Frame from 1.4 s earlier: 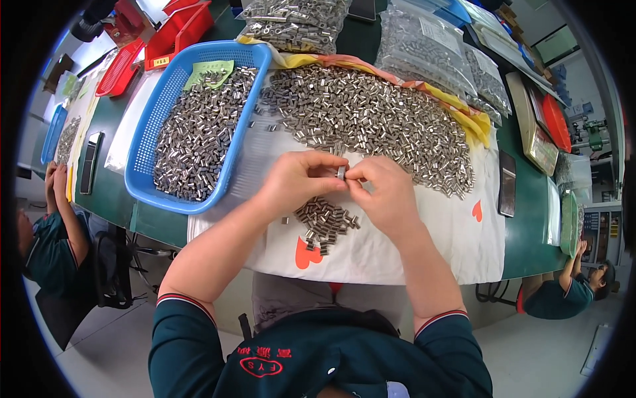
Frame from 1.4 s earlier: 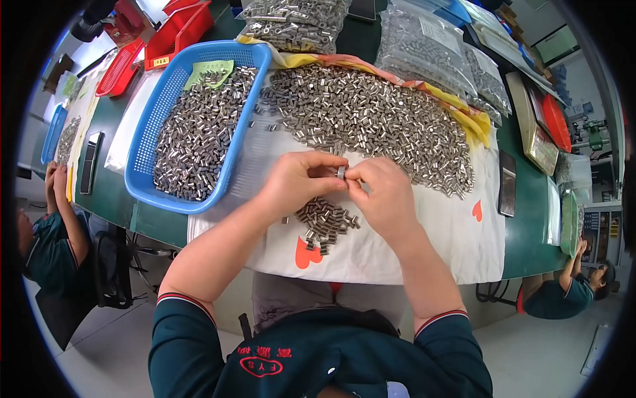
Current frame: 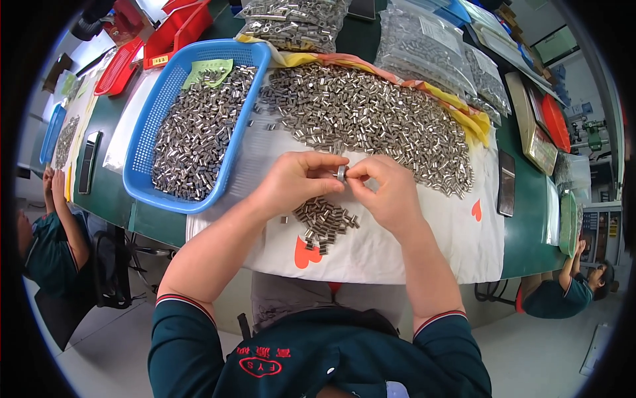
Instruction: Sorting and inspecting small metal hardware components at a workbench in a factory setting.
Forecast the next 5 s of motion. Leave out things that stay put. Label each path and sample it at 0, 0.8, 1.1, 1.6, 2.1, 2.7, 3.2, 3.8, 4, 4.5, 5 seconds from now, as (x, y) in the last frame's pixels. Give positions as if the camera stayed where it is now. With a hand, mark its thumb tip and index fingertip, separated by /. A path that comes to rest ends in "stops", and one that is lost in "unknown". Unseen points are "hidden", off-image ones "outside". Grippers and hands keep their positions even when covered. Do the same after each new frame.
silver metal ring gauge: (342, 173) (345, 193) (346, 184) (337, 161) (340, 176) (350, 223) (348, 225) (342, 197) (342, 190) (333, 173) (315, 165)
small metal sleeve: hidden hidden hidden (344, 161) (346, 177) hidden hidden hidden hidden hidden hidden
left hand: (340, 186)/(343, 163) (341, 208)/(351, 183) (342, 201)/(350, 178) (336, 174)/(342, 151) (338, 188)/(343, 165) (340, 236)/(353, 215) (338, 235)/(351, 216) (333, 212)/(348, 190) (338, 207)/(350, 186) (330, 184)/(337, 161) (312, 179)/(319, 152)
right hand: (354, 179)/(354, 173) (388, 177)/(393, 175) (385, 181)/(388, 180) (353, 168)/(350, 160) (356, 176)/(355, 170) (289, 141)/(283, 130) (360, 131)/(363, 121) (393, 133)/(397, 125) (401, 129)/(402, 118) (345, 179)/(348, 169) (337, 177)/(340, 172)

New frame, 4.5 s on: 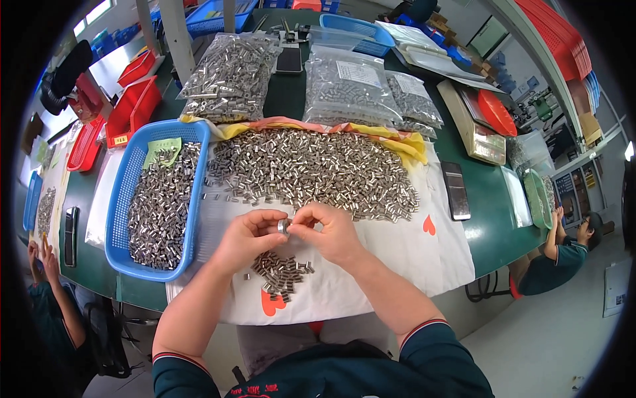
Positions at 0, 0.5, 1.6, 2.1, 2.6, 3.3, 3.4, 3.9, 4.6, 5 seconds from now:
silver metal ring gauge: (282, 226) (267, 221) (289, 240) (287, 224) (289, 229) (283, 223) (283, 225) (287, 239) (277, 252) (276, 251)
small metal sleeve: hidden hidden (306, 213) (295, 223) (292, 230) hidden hidden hidden hidden hidden
left hand: (281, 236)/(284, 214) (266, 234)/(268, 209) (287, 254)/(294, 234) (287, 234)/(290, 215) (290, 240)/(291, 222) (286, 233)/(287, 212) (284, 234)/(286, 213) (283, 251)/(289, 231) (271, 264)/(281, 241) (272, 261)/(279, 239)
right hand: (292, 229)/(294, 219) (284, 229)/(286, 224) (312, 214)/(313, 210) (305, 225)/(303, 221) (299, 233)/(303, 232) (295, 227)/(294, 224) (295, 228)/(295, 225) (299, 231)/(299, 221) (287, 210)/(289, 210) (291, 203)/(290, 200)

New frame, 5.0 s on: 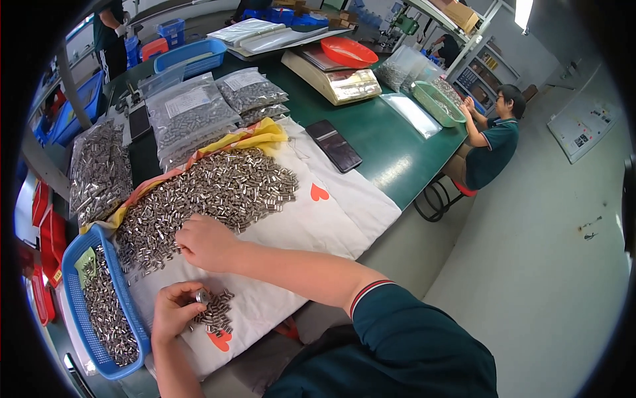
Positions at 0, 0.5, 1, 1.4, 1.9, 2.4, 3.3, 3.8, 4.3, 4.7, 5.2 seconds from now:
silver metal ring gauge: (202, 297) (180, 279) (179, 281) (187, 287) (200, 293) (192, 288) (189, 285) (205, 285) (200, 278) (193, 272) (192, 272)
small metal sleeve: hidden hidden hidden hidden hidden hidden hidden (202, 250) (203, 250) (194, 274) (193, 273)
left hand: (203, 307)/(198, 285) (185, 287)/(176, 267) (186, 288)/(176, 268) (193, 299)/(184, 276) (203, 307)/(197, 284) (197, 300)/(191, 278) (193, 293)/(186, 272) (212, 297)/(207, 278) (206, 288)/(201, 269) (196, 281)/(192, 262) (197, 282)/(192, 261)
right hand: (187, 251)/(186, 248) (190, 277)/(191, 274) (189, 279)/(193, 277) (196, 282)/(196, 276) (198, 253)/(197, 252) (192, 249)/(193, 248) (198, 279)/(196, 274) (207, 249)/(204, 246) (209, 246)/(206, 244) (201, 274)/(197, 270) (200, 273)/(198, 269)

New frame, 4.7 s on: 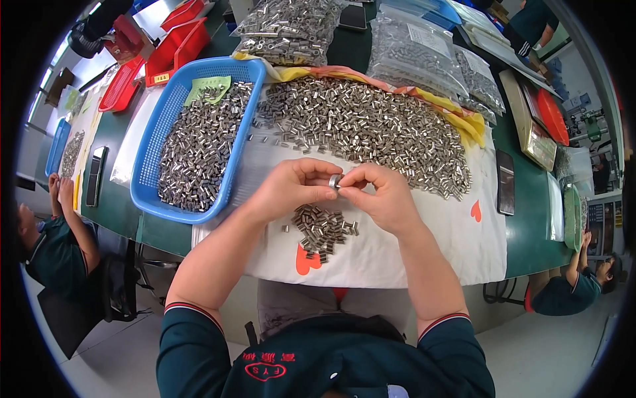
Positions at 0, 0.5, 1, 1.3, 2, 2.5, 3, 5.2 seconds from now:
silver metal ring gauge: (334, 181) (334, 181) (341, 197) (341, 201) (342, 178) (351, 193) (339, 197) (342, 196)
small metal sleeve: hidden hidden (362, 168) (357, 170) (347, 183) hidden hidden hidden
left hand: (332, 192)/(338, 171) (332, 193)/(339, 171) (337, 209)/(344, 188) (337, 217)/(347, 196) (341, 193)/(345, 170) (347, 208)/(353, 185) (338, 214)/(345, 191) (340, 212)/(347, 191)
right hand: (345, 191)/(345, 184) (346, 189)/(346, 185) (365, 176)/(366, 167) (361, 172)/(361, 166) (351, 186)/(352, 181) (359, 197)/(360, 188) (376, 175)/(378, 169) (380, 174)/(384, 171)

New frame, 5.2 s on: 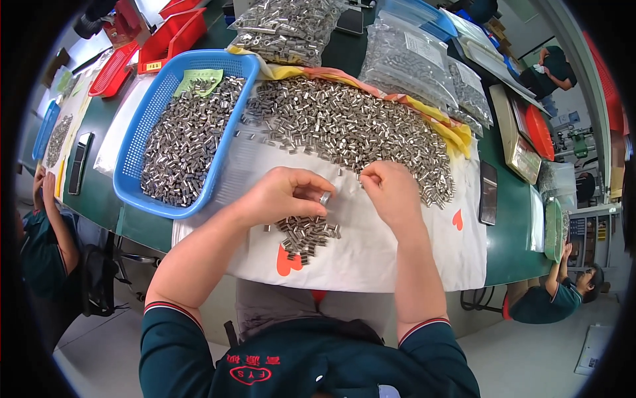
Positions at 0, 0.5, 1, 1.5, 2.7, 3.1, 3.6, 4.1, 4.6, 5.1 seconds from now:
silver metal ring gauge: (325, 198) (325, 188) (325, 183) (323, 183) (324, 186) (324, 180) (324, 191) (324, 190) (325, 185) (321, 190)
left hand: (322, 214)/(330, 193) (322, 204)/(331, 182) (323, 196)/(326, 176) (322, 197)/(328, 177) (321, 203)/(330, 180) (321, 192)/(328, 171) (324, 202)/(329, 180) (320, 206)/(329, 185) (320, 197)/(329, 175) (322, 202)/(327, 181)
right hand: (364, 179)/(369, 176) (342, 180)/(346, 178) (334, 191)/(336, 186) (337, 193)/(338, 189) (349, 173)/(350, 169) (335, 188)/(334, 182) (342, 187)/(343, 178) (347, 178)/(352, 176) (335, 193)/(337, 187) (339, 190)/(340, 183)

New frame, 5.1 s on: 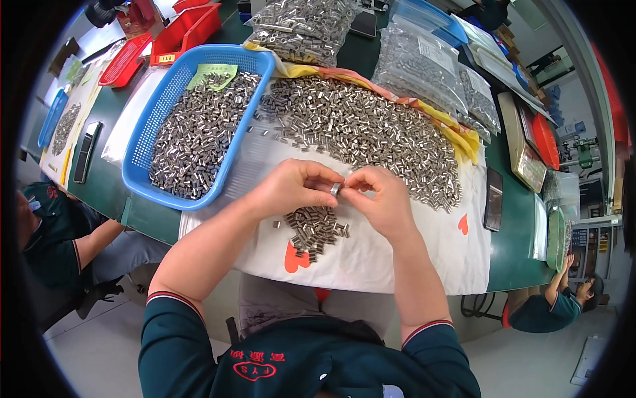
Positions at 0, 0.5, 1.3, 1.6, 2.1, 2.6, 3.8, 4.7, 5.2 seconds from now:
silver metal ring gauge: (335, 189) (337, 189) (337, 181) (338, 186) (338, 192) (337, 176) (335, 187) (337, 183) (337, 188)
right hand: (353, 189)/(354, 183) (361, 174)/(360, 170) (347, 187)/(348, 182) (349, 192)/(349, 187) (368, 173)/(370, 171) (354, 184)/(354, 179) (372, 183)/(377, 182) (347, 192)/(349, 187) (346, 195)/(347, 189)

